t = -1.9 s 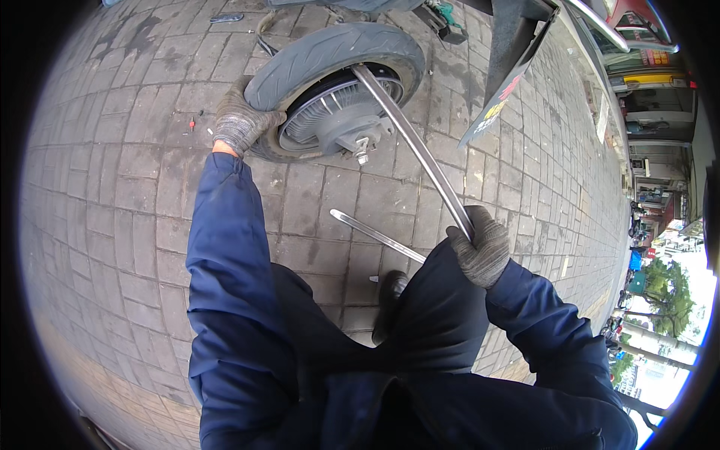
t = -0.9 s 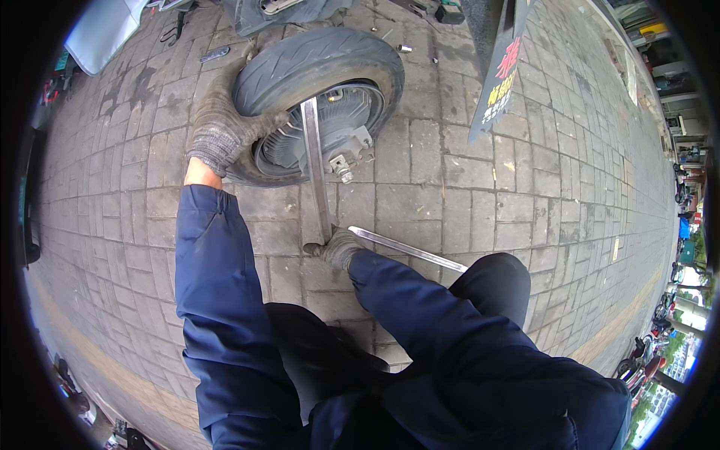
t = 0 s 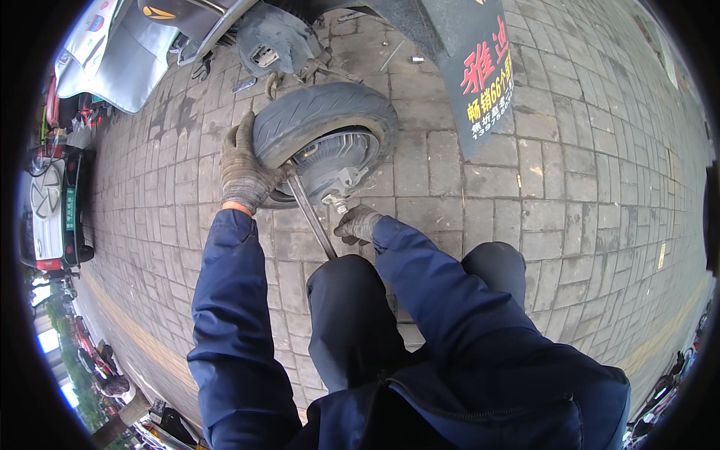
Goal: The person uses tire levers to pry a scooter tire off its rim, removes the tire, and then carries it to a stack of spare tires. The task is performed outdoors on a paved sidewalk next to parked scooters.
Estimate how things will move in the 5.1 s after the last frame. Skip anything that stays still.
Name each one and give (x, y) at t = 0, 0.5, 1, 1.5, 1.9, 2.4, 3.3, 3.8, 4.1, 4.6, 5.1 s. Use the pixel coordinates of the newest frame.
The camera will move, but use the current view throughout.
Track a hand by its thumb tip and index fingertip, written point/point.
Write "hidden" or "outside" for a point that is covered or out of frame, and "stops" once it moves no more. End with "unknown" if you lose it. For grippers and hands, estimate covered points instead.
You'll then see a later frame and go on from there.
black rubber scooter tire: (324, 109) (310, 111) (306, 116) (315, 111) (314, 110) (311, 108) (314, 115) (316, 116) (318, 114) (313, 110) (312, 107)
long steel tire lever: (341, 209) (415, 246) (422, 241) (471, 180) (457, 151) (442, 129) (370, 177) (370, 173) (386, 162) (375, 172) (347, 185)
left hand: (287, 177)/(249, 115) (289, 166)/(252, 113) (294, 172)/(255, 113) (290, 138)/(247, 113) (291, 140)/(247, 117) (289, 140)/(248, 122) (285, 150)/(241, 130) (282, 146)/(238, 127) (287, 153)/(240, 125) (276, 157)/(235, 119) (281, 148)/(238, 113)
right hand: (333, 233)/(340, 235) (475, 250)/(476, 242) (494, 252)/(499, 247) (536, 233)/(542, 230) (526, 205)/(536, 202) (506, 164)/(524, 164) (374, 222)/(385, 219) (379, 221)/(394, 216) (404, 209)/(421, 206) (380, 231)/(399, 225) (327, 225)/(343, 230)

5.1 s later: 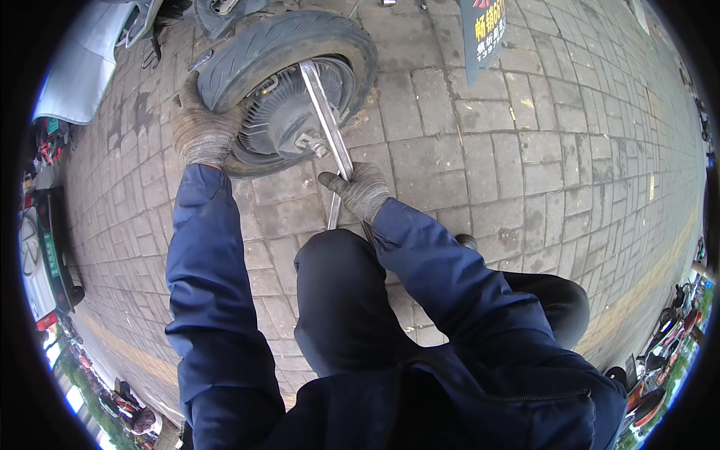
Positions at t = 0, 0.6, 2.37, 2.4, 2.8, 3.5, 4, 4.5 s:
black rubber scooter tire: (283, 45) (284, 45) (260, 96) stops
wheel rim with hub motor: (292, 112) (292, 111) (277, 98) stops
long steel tire lever: (334, 211) (334, 211) (266, 201) (260, 197) (342, 139) (305, 153) (306, 152) (289, 121)
long steel tire lever: (332, 135) (334, 123) (337, 139) (336, 137) (327, 108) (335, 124) (315, 135) (309, 122)
left hand: (251, 101)/(195, 71) (251, 99)/(198, 69) (281, 223)/(270, 214) (274, 219)/(263, 204) (329, 177)/(323, 160) (310, 169)/(298, 154) (311, 150)/(291, 126) (299, 125)/(284, 114)
right hand: (317, 183)/(335, 187) (327, 169)/(346, 171) (320, 150)/(333, 144) (321, 149)/(334, 141) (327, 177)/(314, 151) (326, 143)/(342, 142) (318, 147)/(330, 143) (319, 147)/(328, 141)

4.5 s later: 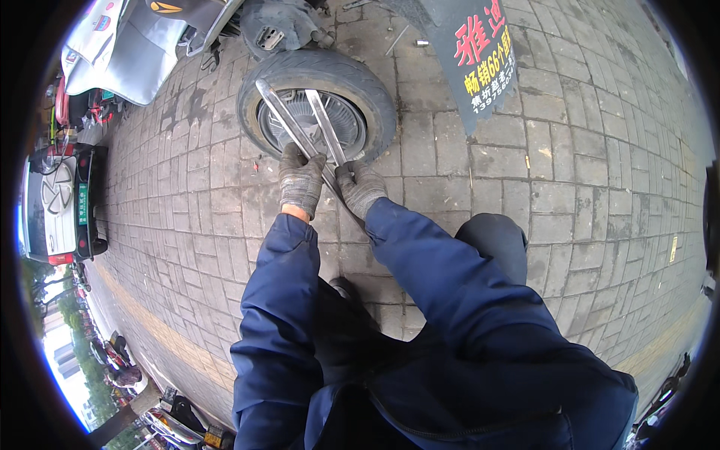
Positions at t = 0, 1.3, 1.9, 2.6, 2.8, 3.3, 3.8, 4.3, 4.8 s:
black rubber scooter tire: (318, 79) (338, 80) (341, 85) (335, 91) (334, 91) (334, 88) (334, 92) (333, 90) (340, 93)
wheel rim with hub motor: (312, 124) (317, 130) (317, 136) (309, 142) stops
long steel tire lever: (309, 152) (423, 137) (350, 178) (392, 195) (403, 186) (409, 172) (393, 184) (400, 188) (362, 212)
left hand: (321, 154)/(311, 143) (305, 93)/(284, 49) (310, 100)/(285, 55) (291, 114)/(263, 71) (289, 114)/(261, 71) (293, 109)/(265, 70) (291, 113)/(261, 70) (279, 112)/(269, 65) (288, 110)/(276, 65)
right hand: (337, 174)/(348, 169) (453, 155)/(461, 170) (331, 200)/(337, 206) (397, 231)/(406, 229) (417, 222)/(421, 228) (420, 193)/(429, 209) (395, 205)/(399, 213) (396, 198)/(404, 221) (353, 206)/(349, 229)

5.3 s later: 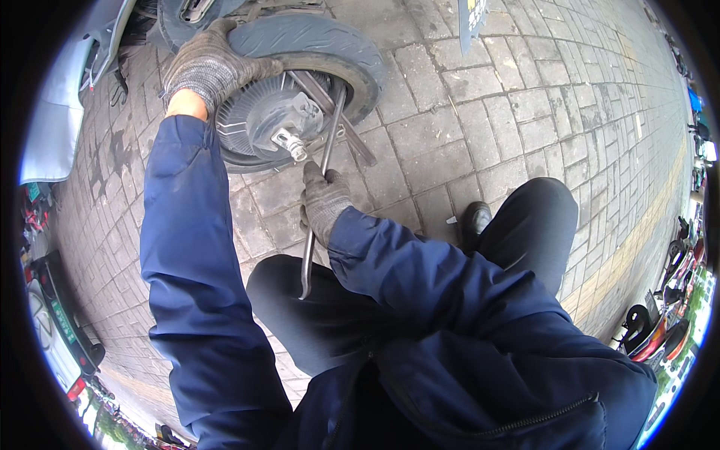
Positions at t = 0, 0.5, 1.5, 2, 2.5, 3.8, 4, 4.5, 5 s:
black rubber scooter tire: (304, 47) (305, 40) (284, 39) (289, 35) (279, 37) (275, 83) (269, 95) (271, 97) (247, 100)
wheel rim with hub motor: (279, 116) (282, 114) (313, 102) (321, 101) (311, 101) (336, 91) (333, 98) (333, 103) (308, 110)
long steel tire lever: (322, 180) (355, 191) (409, 73) (301, 19) (354, 74) (338, 210) (295, 207) (366, 143) (396, 208)
left hand: (274, 71)/(236, 21) (272, 64)/(242, 17) (251, 98)/(219, 44) (272, 94)/(238, 37) (274, 104)/(231, 56) (299, 97)/(247, 66) (293, 97)/(244, 72) (298, 102)/(249, 65) (263, 125)/(208, 100)
right hand: (305, 163)/(310, 179) (339, 164)/(339, 184) (480, 112)/(483, 91) outside (406, 100)/(418, 74) (364, 258)/(367, 254) (305, 270)/(315, 267) (399, 152)/(404, 145) (411, 239)/(423, 237)

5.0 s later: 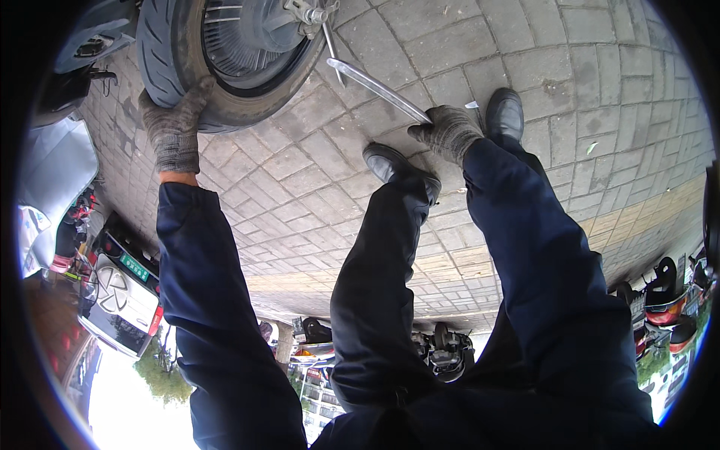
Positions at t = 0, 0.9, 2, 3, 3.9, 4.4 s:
black rubber scooter tire: (191, 62) (189, 65) (204, 53) (217, 94) (180, 120) (185, 128)
wheel rim with hub motor: (259, 34) (247, 66) (246, 71) (199, 62) (174, 84) (175, 90)
long steel tire lever: (394, 99) (426, 106) (425, 154) outside outside outside
long steel tire lever: (333, 51) (333, 51) (325, 183) (94, 218) stops
left hand: (210, 81)/(162, 78) (177, 121)/(144, 93) (191, 104)/(152, 75) (185, 117)/(220, 104) (165, 126)/(193, 110) (172, 139)/(198, 117)
right hand: (410, 134)/(428, 129) (396, 109)/(406, 114) (362, 160)/(366, 162) outside (257, 30)/(280, 2) (226, 47)/outside

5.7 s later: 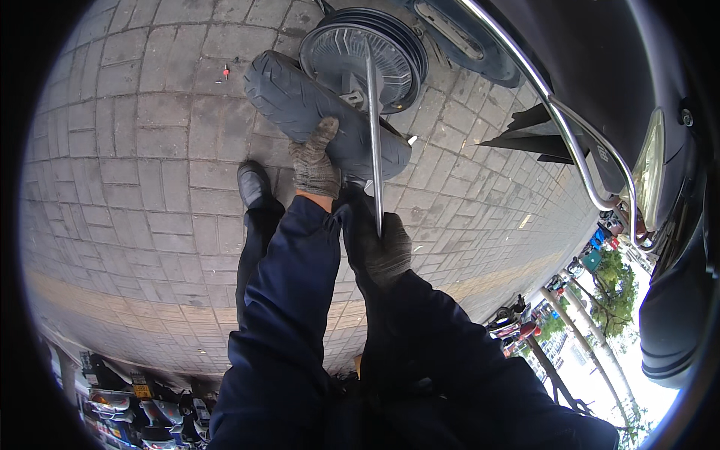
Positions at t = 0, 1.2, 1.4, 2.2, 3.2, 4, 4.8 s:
black rubber scooter tire: (321, 115) (286, 158) (257, 179) (249, 172) (246, 170) (164, 157) (170, 170)
wheel rim with hub motor: (363, 62) (353, 82) (346, 85) (334, 74) (354, 73) (356, 85) (361, 86)
long steel tire lever: (375, 141) (322, 138) stops
left hand: (320, 129)/(320, 117) (276, 200)/(263, 175) (253, 219)/(241, 190) (251, 221)/(239, 195) (250, 214)/(236, 194) (114, 229)/(114, 202) (323, 85)/(310, 57)
right hand: (358, 223)/(363, 223) (385, 110)/(414, 72) (373, 113)/(395, 75) (359, 115)/(348, 85) (305, 94)/(302, 70) (318, 116)/(325, 87) (316, 101)/(324, 79)

